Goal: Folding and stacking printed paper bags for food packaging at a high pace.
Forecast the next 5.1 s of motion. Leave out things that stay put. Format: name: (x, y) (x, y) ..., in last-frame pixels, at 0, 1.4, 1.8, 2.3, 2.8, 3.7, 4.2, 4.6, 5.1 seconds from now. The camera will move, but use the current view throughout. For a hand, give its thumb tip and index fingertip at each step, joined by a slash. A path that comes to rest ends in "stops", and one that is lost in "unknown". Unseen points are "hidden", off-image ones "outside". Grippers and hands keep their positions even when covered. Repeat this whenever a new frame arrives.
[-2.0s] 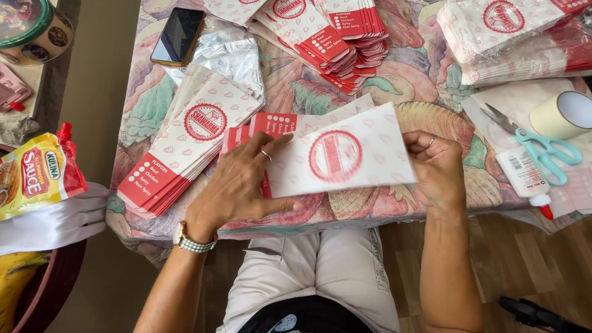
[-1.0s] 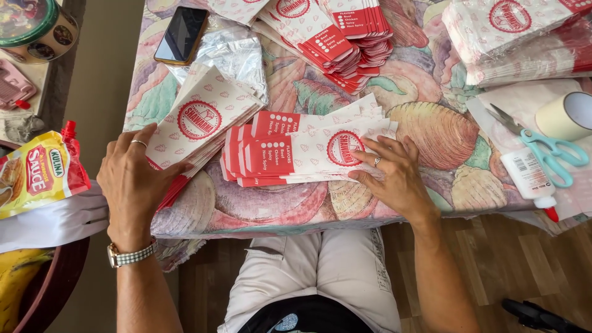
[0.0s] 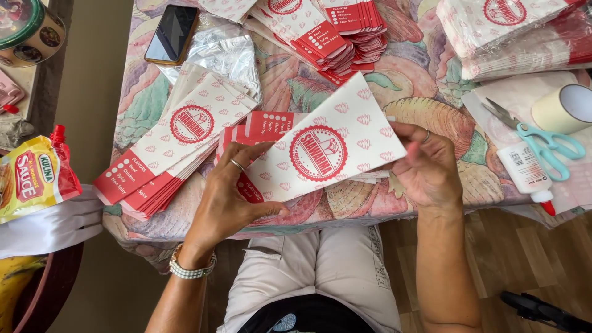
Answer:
red and white paper bag: (310, 154) (233, 161) (217, 150) (302, 172) (137, 153) (221, 171) (273, 168) (321, 153) (304, 156)
red and white paper bag: hidden (362, 130) (327, 150) hidden hidden hidden hidden hidden hidden
red and white paper bag: hidden hidden hidden hidden hidden (344, 136) (357, 137) hidden hidden
left hand: (290, 212)/(271, 145) (210, 207)/(189, 152) (190, 212)/(167, 153) (264, 219)/(255, 157) (113, 216)/(67, 170) (196, 218)/(174, 166) (228, 216)/(223, 158) (208, 161)/(174, 124) (188, 175)/(146, 135)
right hand: (410, 148)/(392, 132) (415, 120)/(427, 110) (402, 124)/(400, 119) (373, 153)/(378, 138) (401, 138)/(406, 125) (405, 130)/(412, 117) (397, 125)/(387, 124) (388, 141)/(390, 131) (354, 161)/(352, 140)

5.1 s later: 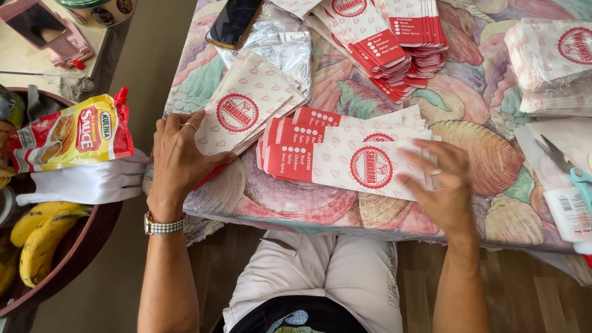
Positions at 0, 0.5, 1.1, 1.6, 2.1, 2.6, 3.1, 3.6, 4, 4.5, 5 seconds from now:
red and white paper bag: (227, 125) (225, 114) (343, 173) (194, 120) (348, 174) (344, 180) (310, 173) (209, 142) (305, 169) (337, 187) (180, 149)
red and white paper bag: hidden hidden hidden (370, 134) (347, 137) (347, 137) hidden hidden hidden hidden hidden
red and white paper bag: hidden hidden hidden hidden hidden hidden hidden (377, 124) (384, 152) (384, 152) hidden
left hand: (232, 158)/(201, 112) (223, 146)/(186, 102) (298, 203)/(302, 147) (161, 173)/(120, 125) (302, 206)/(306, 153) (300, 211)/(302, 154) (269, 210)/(262, 151) (182, 193)/(154, 138) (260, 204)/(259, 157) (296, 221)/(298, 166) (153, 206)/(115, 153)
right hand: (399, 174)/(401, 152) (397, 164)/(397, 147) (404, 158)/(411, 137) (448, 159)/(454, 148) (404, 178)/(421, 154) (412, 169)/(417, 151) (399, 164)/(405, 144) (457, 159)/(461, 149) (455, 158)/(470, 136) (407, 172)/(415, 158) (442, 155)/(446, 149)

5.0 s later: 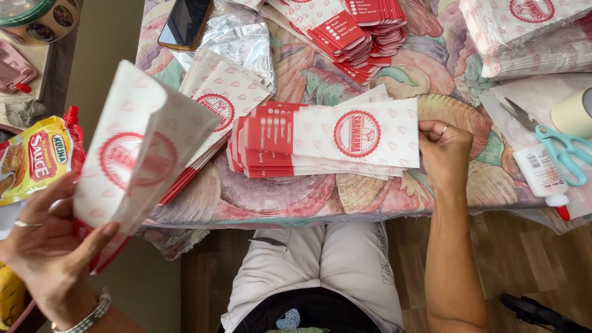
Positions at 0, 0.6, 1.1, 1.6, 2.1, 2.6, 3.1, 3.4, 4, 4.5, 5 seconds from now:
red and white paper bag: (137, 162) (307, 173) (159, 136) (315, 169) (323, 144) (323, 144) hidden hidden hidden hidden hidden
red and white paper bag: (333, 132) (302, 128) hidden hidden hidden hidden hidden hidden hidden hidden hidden
red and white paper bag: hidden hidden (329, 123) (300, 128) hidden hidden hidden hidden hidden hidden hidden
red and white paper bag: hidden hidden hidden hidden hidden (185, 120) (300, 152) (324, 171) (317, 154) (320, 143) (322, 149)
red and white paper bag: hidden hidden hidden (199, 128) (199, 128) (181, 117) (298, 148) (304, 150) (252, 121) (196, 141) (196, 141)
left hand: (117, 224)/(66, 175) (266, 211)/(260, 155) (124, 207)/(82, 155) (272, 205)/(274, 151) (208, 163)/(172, 126) (180, 163)/(140, 115) (270, 203)/(253, 144) (274, 197)/(267, 151) (238, 175)/(210, 134) (285, 196)/(260, 133) (286, 176)/(275, 147)
right hand: (408, 131)/(411, 125) (373, 158)/(379, 139) (394, 136)/(400, 124) (378, 151)/(388, 134) (415, 130)/(415, 125) (352, 160)/(355, 138) (396, 124)/(373, 105) (370, 144)/(383, 116) (385, 132)/(399, 118) (394, 128)/(408, 114) (402, 124)/(400, 117)

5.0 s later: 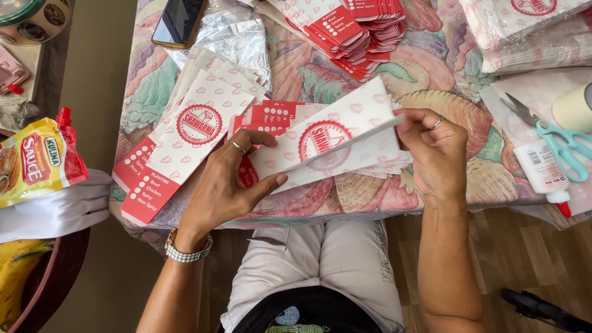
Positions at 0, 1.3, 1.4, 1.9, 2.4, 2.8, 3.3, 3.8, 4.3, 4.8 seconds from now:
red and white paper bag: (319, 148) (118, 149) (125, 148) (306, 169) (126, 150) (274, 154) (329, 144) (323, 148) (323, 148) hidden
red and white paper bag: (190, 141) (190, 141) (190, 141) (190, 141) (190, 141) (190, 141) (190, 141) (159, 133) (302, 162) (318, 147)
red and white paper bag: hidden (336, 122) (333, 134) (300, 126) hidden hidden hidden hidden hidden hidden
red and white paper bag: hidden hidden hidden hidden (341, 125) (363, 133) hidden hidden hidden hidden
left hand: (283, 175)/(271, 147) (96, 212)/(45, 168) (96, 215)/(51, 171) (265, 212)/(255, 160) (103, 211)/(50, 167) (234, 198)/(221, 146) (213, 179)/(172, 133) (181, 165)/(125, 125) (279, 204)/(258, 157) (285, 179)/(271, 121)
right hand: (401, 121)/(399, 114) (417, 128)/(425, 114) (408, 128)/(412, 120) (370, 156)/(380, 140) (419, 123)/(425, 114) (396, 129)/(391, 123) (404, 130)/(409, 124) (354, 171)/(354, 147) (397, 129)/(369, 116) (397, 124)/(406, 109)

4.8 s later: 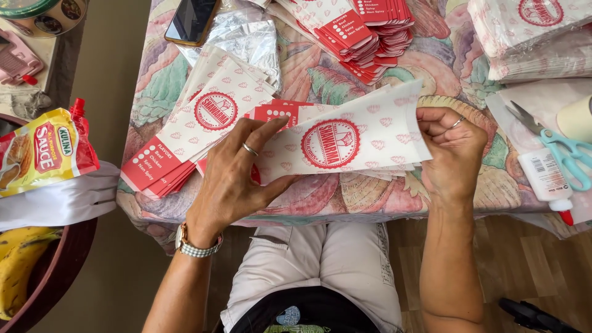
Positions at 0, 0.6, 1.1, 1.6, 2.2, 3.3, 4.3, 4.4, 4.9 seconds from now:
red and white paper bag: (328, 144) (221, 109) (314, 160) (221, 146) (304, 163) (314, 159) (324, 132) (324, 132) hidden
red and white paper bag: hidden (339, 127) (305, 125) hidden hidden hidden hidden hidden hidden
red and white paper bag: hidden hidden hidden (374, 118) (301, 122) hidden hidden hidden hidden
red and white paper bag: (201, 127) (201, 127) (201, 127) (201, 127) (201, 127) (201, 127) (176, 100) (217, 103) (312, 153)
left hand: (294, 176)/(283, 118) (188, 162)/(145, 113) (285, 193)/(274, 139) (203, 184)/(174, 134) (274, 194)/(263, 145) (282, 190)/(275, 138) (187, 153)/(130, 112) (217, 172)/(168, 114) (275, 190)/(268, 144)
right hand: (404, 126)/(414, 112) (409, 143)/(411, 128) (375, 153)/(388, 138) (438, 134)/(455, 113) (368, 161)/(380, 135) (381, 154)/(388, 130) (419, 125)/(424, 118) (406, 121)/(411, 115) (380, 143)/(390, 121)

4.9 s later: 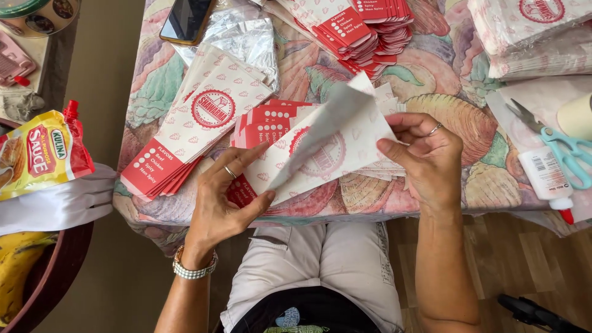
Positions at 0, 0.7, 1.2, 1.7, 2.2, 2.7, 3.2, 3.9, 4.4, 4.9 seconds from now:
red and white paper bag: (310, 155) (200, 141) (290, 166) (306, 178) (247, 160) (321, 124) (177, 96) (226, 120) (138, 102) (336, 122)
red and white paper bag: hidden (371, 100) (364, 126) (364, 126) hidden hidden hidden hidden hidden hidden
red and white paper bag: hidden hidden hidden hidden (415, 125) (549, 118) (384, 117) (328, 148) hidden hidden
red and white paper bag: hidden hidden hidden hidden (329, 136) (386, 128) (245, 59) (366, 99) (327, 129) hidden
left hand: (272, 192)/(265, 146) (186, 192)/(146, 150) (254, 212)/(239, 157) (271, 220)/(259, 164) (221, 196)/(202, 148) (289, 149)/(295, 103) (146, 147)/(113, 96) (184, 165)/(167, 111) (98, 169)/(84, 135) (309, 159)/(303, 99)
right hand: (379, 144)/(389, 121) (440, 121)/(454, 112) (401, 134)/(397, 130) (379, 151)/(385, 142) (463, 131)/(479, 104) (554, 171)/(555, 149) (449, 135)/(460, 130) (439, 104)/(453, 107) (400, 118)/(405, 130) (435, 111)/(410, 123)

